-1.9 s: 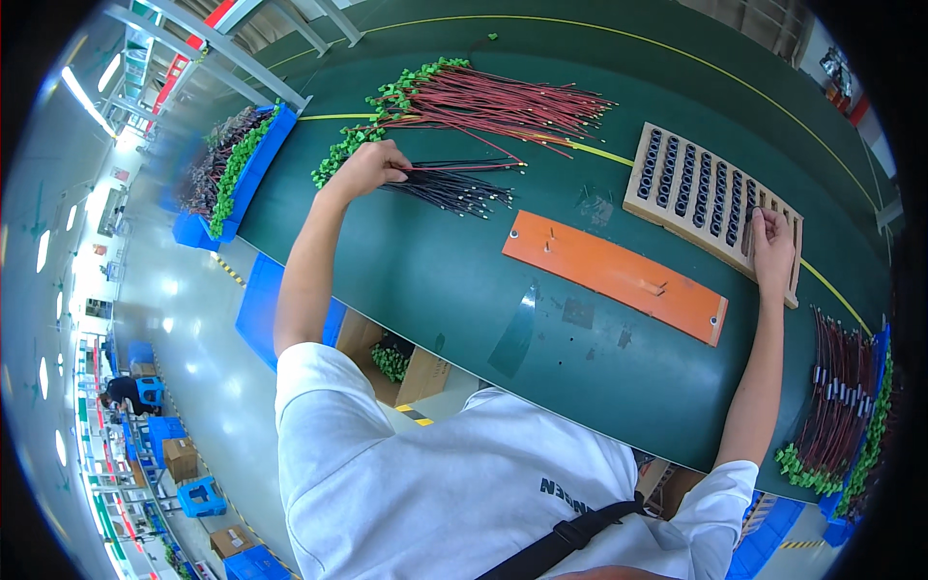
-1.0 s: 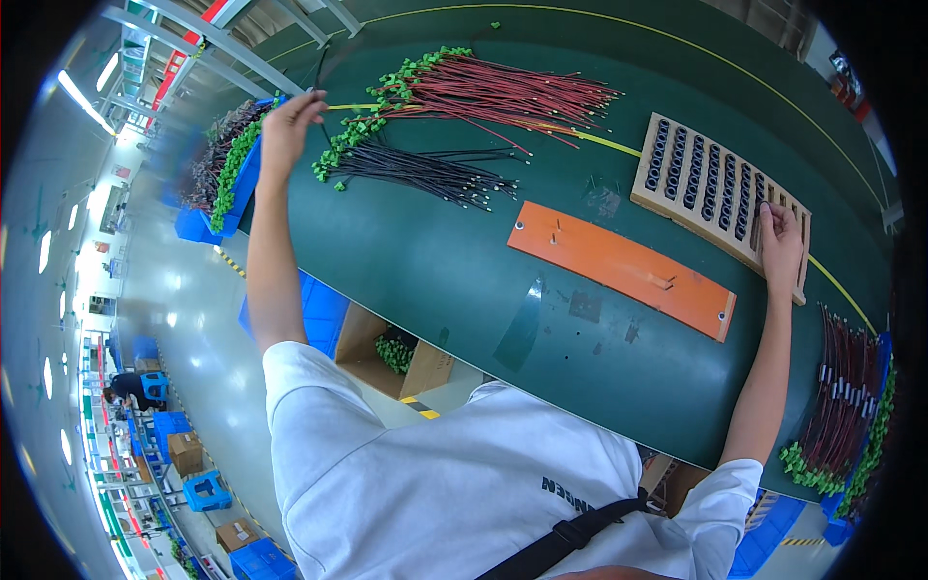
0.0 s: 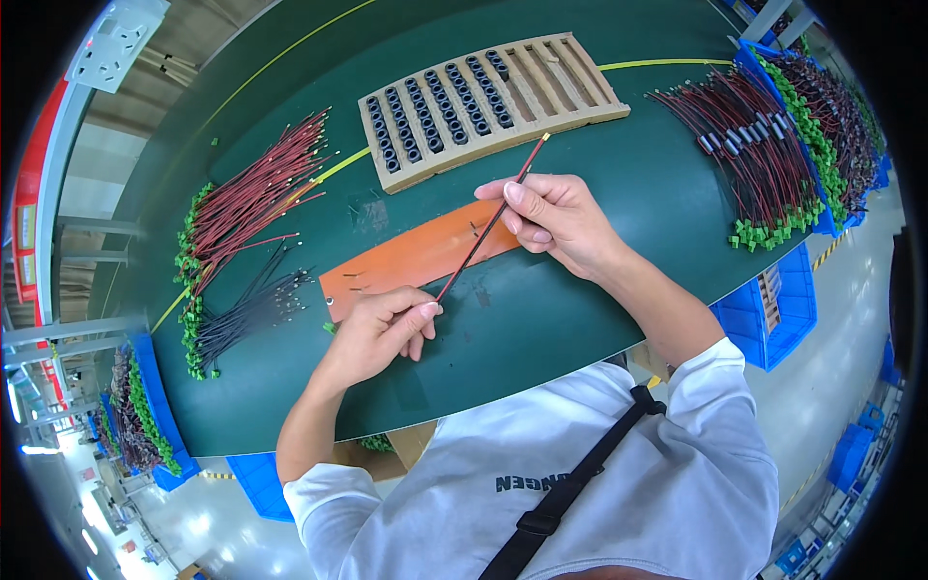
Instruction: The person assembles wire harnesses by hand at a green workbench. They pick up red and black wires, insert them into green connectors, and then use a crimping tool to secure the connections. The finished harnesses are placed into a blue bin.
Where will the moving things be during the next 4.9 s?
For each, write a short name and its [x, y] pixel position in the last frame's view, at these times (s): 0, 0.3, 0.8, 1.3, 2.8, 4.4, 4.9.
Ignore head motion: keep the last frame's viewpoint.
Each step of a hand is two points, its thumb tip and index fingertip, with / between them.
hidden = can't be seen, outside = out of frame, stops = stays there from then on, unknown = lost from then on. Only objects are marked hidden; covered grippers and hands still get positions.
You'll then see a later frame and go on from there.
red and black wire pair with green connectors: [454, 278] [449, 283] [491, 243] [495, 246] [485, 240] [473, 219] [465, 221]
dark ferrite ring: hidden hidden [525, 191] [521, 192] [563, 140] [428, 252] [428, 251]
left hand: [428, 307]/[436, 314] [424, 305]/[439, 308] [482, 251]/[497, 269] [487, 255]/[501, 274] [466, 265]/[476, 269] [346, 287]/[330, 254] [370, 320]/[355, 296]
right hand: [511, 182]/[479, 196] [517, 176]/[488, 191] [529, 167]/[501, 156] [532, 167]/[512, 158] [581, 125]/[554, 127] [432, 241]/[416, 243] [433, 241]/[416, 241]

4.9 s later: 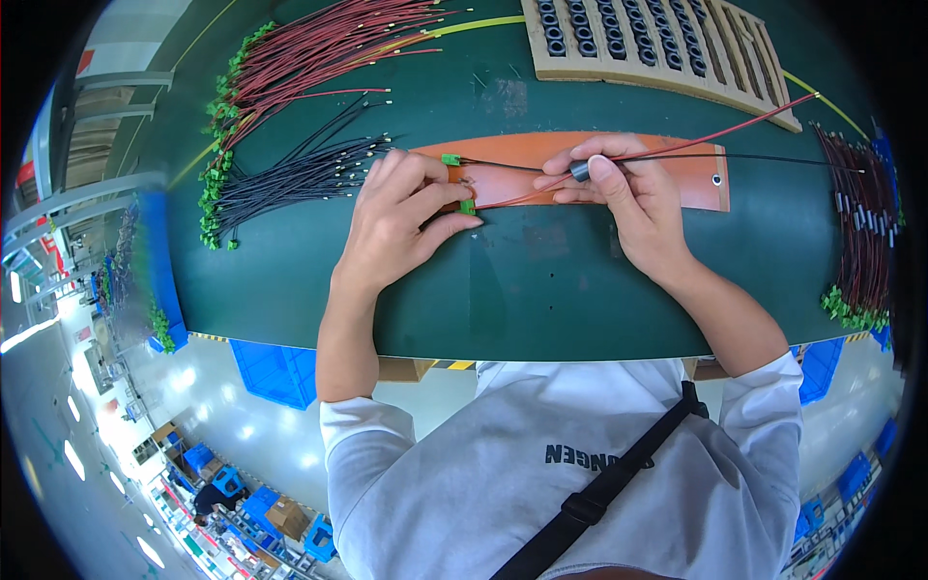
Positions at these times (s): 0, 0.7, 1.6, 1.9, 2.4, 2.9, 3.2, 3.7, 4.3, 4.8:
red and black wire pair with green connectors: [638, 157] [636, 168] [558, 124] [496, 110] [515, 143] [521, 105] [518, 105] [532, 117] stops
dark ferrite ring: [581, 170] [580, 176] hidden hidden hidden [562, 178] [562, 177] [561, 178] [559, 178] [554, 181]
left hand: [464, 222]/[457, 189] [464, 195]/[454, 175] [462, 180]/[454, 149] [500, 159]/[532, 127] [378, 152]/[385, 132] [521, 192]/[507, 178] [515, 185]/[502, 176] [532, 211]/[525, 206] [541, 218]/[523, 209] [552, 205]/[530, 200]
right hand: [598, 162]/[572, 152] [595, 171]/[572, 160] [546, 153]/[545, 159] [539, 171]/[547, 169] [557, 163]/[556, 166] [558, 134]/[550, 167] [559, 134]/[551, 168] [560, 133]/[552, 167] [556, 139]/[547, 161] [551, 170]/[538, 165]

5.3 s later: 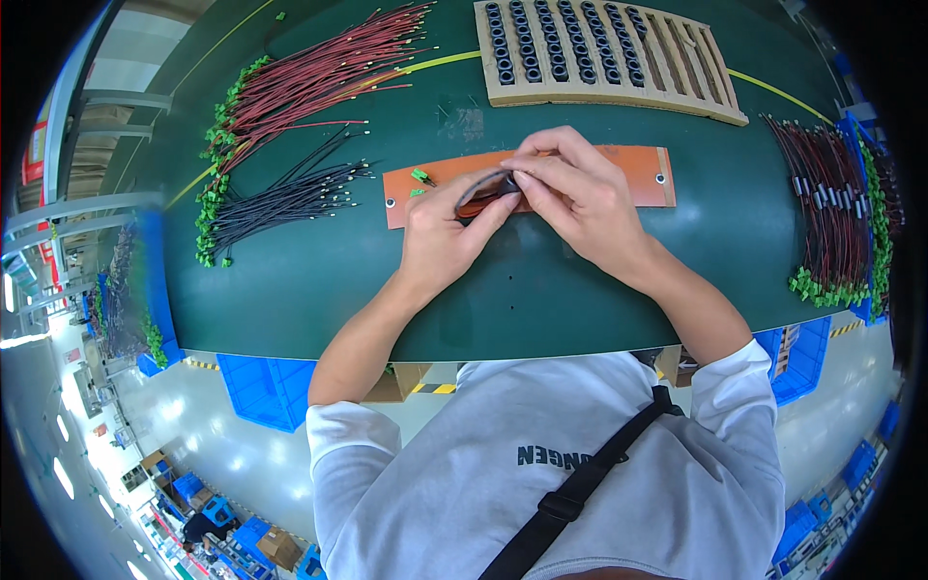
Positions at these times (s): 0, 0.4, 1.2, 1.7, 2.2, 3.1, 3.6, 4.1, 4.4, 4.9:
red and black wire pair with green connectors: [481, 191] [530, 186] [527, 219] [539, 195] [534, 189] [531, 176] [532, 179] [531, 179] [528, 195] [528, 181]
dark ferrite ring: [508, 183] [535, 185] [539, 186] [542, 186] [536, 182] [530, 173] [527, 177] [526, 180] [530, 191] hidden
left hand: [510, 204]/[504, 180] [541, 163]/[553, 175] [561, 180]/[567, 189] [549, 164]/[559, 165] [540, 165]/[543, 157] [509, 193]/[518, 189] [517, 200]/[512, 189] [508, 177]/[531, 150] [542, 175]/[564, 166] [565, 182]/[572, 184]
right hand: [531, 170]/[520, 161] [600, 173]/[582, 165] [583, 175]/[579, 175] [604, 158]/[602, 160] [598, 155]/[598, 165] [592, 155]/[590, 166] [587, 154]/[585, 164] [591, 155]/[584, 161] [600, 165]/[587, 169] [588, 175]/[583, 183]

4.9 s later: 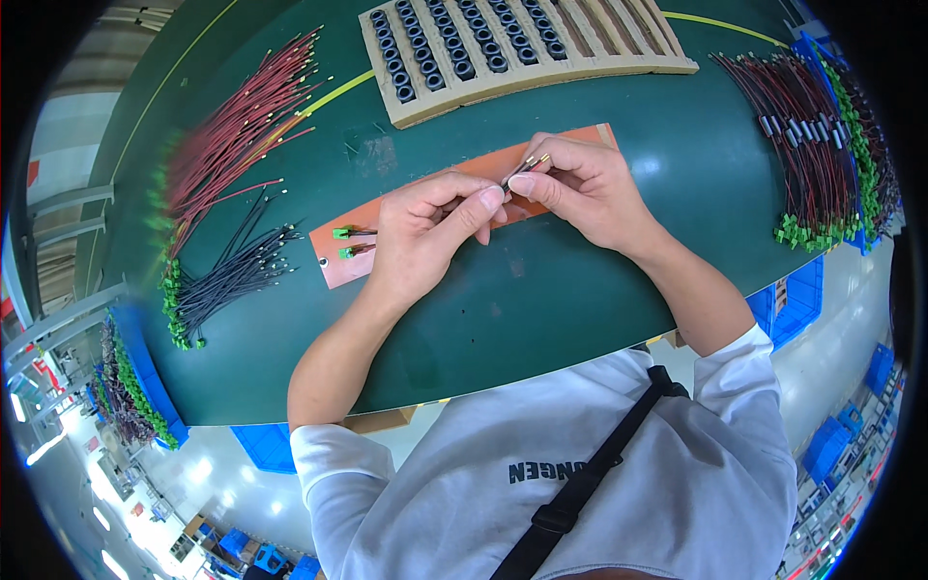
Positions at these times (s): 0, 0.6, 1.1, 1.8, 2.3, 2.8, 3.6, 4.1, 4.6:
red and black wire pair with green connectors: [452, 207] [452, 207] [454, 212] [461, 203] [461, 202] [465, 199] [490, 188] [534, 175] [529, 160]
dark ferrite ring: hidden hidden hidden [463, 201] [465, 202] [470, 198] [495, 187] hidden hidden
left hand: [494, 198]/[505, 196] [493, 194]/[506, 194] [499, 196]/[511, 195] [385, 243]/[379, 201] [411, 240]/[390, 191] [464, 209]/[446, 163] [488, 197]/[472, 159] [516, 180]/[522, 144] [559, 174]/[561, 175]
right hand: [519, 184]/[516, 191] [519, 176]/[525, 182] [519, 177]/[525, 183] [546, 169]/[561, 170] [543, 168]/[559, 172] [536, 173]/[558, 177] [562, 168]/[581, 173] [592, 153]/[609, 167] [582, 156]/[606, 171]

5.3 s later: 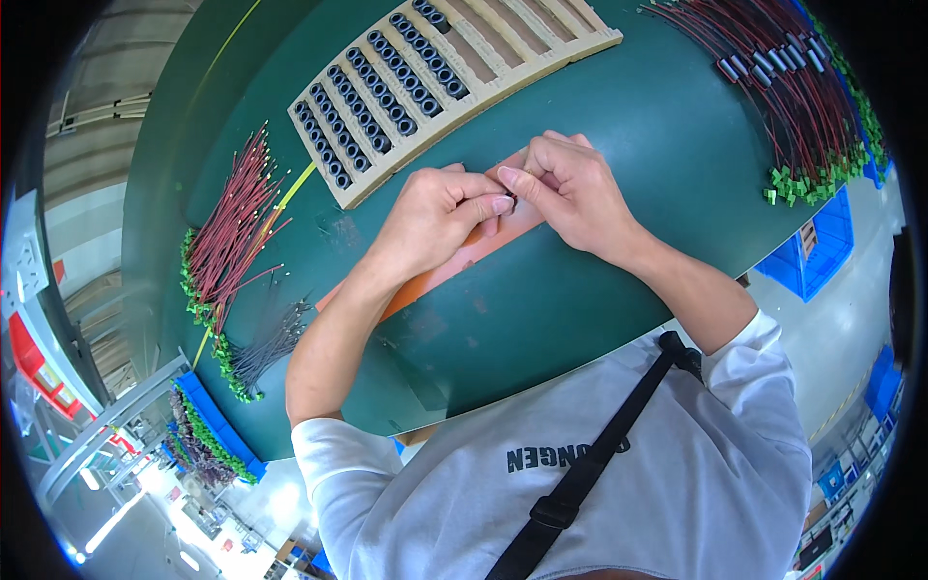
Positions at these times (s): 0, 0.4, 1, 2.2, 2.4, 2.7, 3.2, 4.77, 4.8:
red and black wire pair with green connectors: [486, 213] [455, 237] [441, 246] [424, 240] [425, 241] [434, 249] [431, 250] [397, 247] [379, 247]
dark ferrite ring: hidden hidden [438, 246] [426, 237] [427, 238] [437, 245] [433, 245] [396, 246] [375, 250]
left hand: [505, 203]/[506, 208] [508, 191]/[509, 208] [509, 198]/[506, 209] [439, 251]/[435, 222] [437, 254]/[438, 222] [441, 262]/[443, 228] [447, 264]/[445, 221] [397, 262]/[396, 226] [376, 262]/[370, 226]
right hand: [506, 177]/[537, 190] [511, 177]/[536, 184] [509, 175]/[536, 182] [481, 173]/[455, 166] [480, 174]/[462, 192] [482, 174]/[467, 193] [486, 162]/[471, 175] [478, 185]/[458, 179] [471, 195]/[452, 188]

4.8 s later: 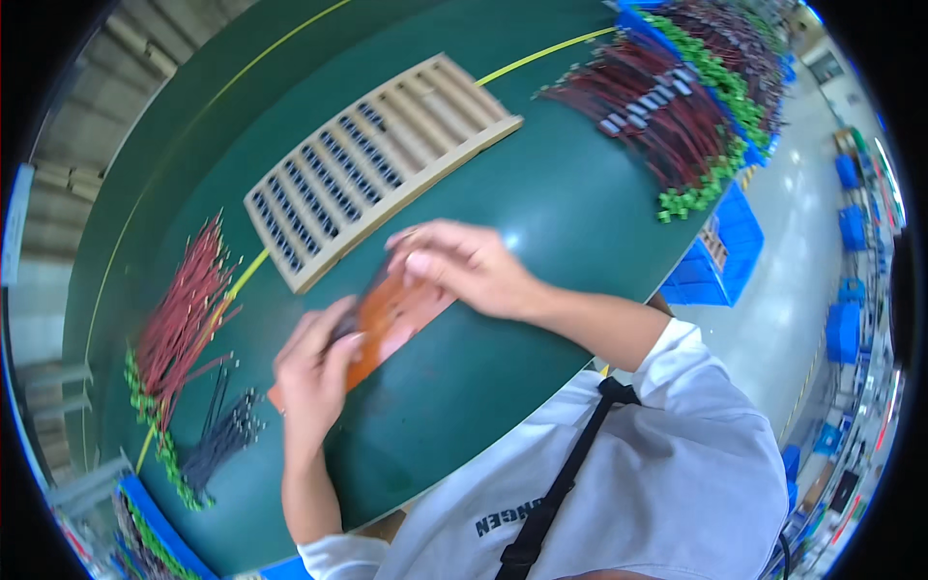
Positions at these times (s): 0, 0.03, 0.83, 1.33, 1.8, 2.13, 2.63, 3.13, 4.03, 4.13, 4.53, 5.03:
red and black wire pair with green connectors: [348, 322] [330, 325] [546, 278] [697, 70] [682, 77] hidden hidden hidden hidden hidden hidden hidden
dark ferrite ring: [345, 325] [327, 327] [549, 278] [697, 69] [684, 77] hidden hidden hidden hidden hidden hidden hidden
red wire with green connector: hidden hidden hidden hidden hidden hidden hidden [186, 353] [84, 428] [107, 397] [214, 428] [206, 445]
left hand: [348, 338]/[345, 304] [328, 338]/[323, 303] [449, 371]/[442, 340] [456, 364]/[459, 350] [461, 365]/[464, 354] [446, 371]/[447, 361] [184, 365]/[182, 355] [186, 370]/[184, 359] [73, 432]/[66, 427] [116, 428]/[108, 419] [215, 448]/[205, 436] [195, 454]/[191, 447]
right hand: [418, 254]/[399, 254] [413, 263]/[395, 262] [578, 280]/[583, 290] [707, 79]/[707, 75] [685, 73]/[685, 67] [408, 114]/[406, 102] [395, 94]/[407, 85] [390, 99]/[400, 95] stops

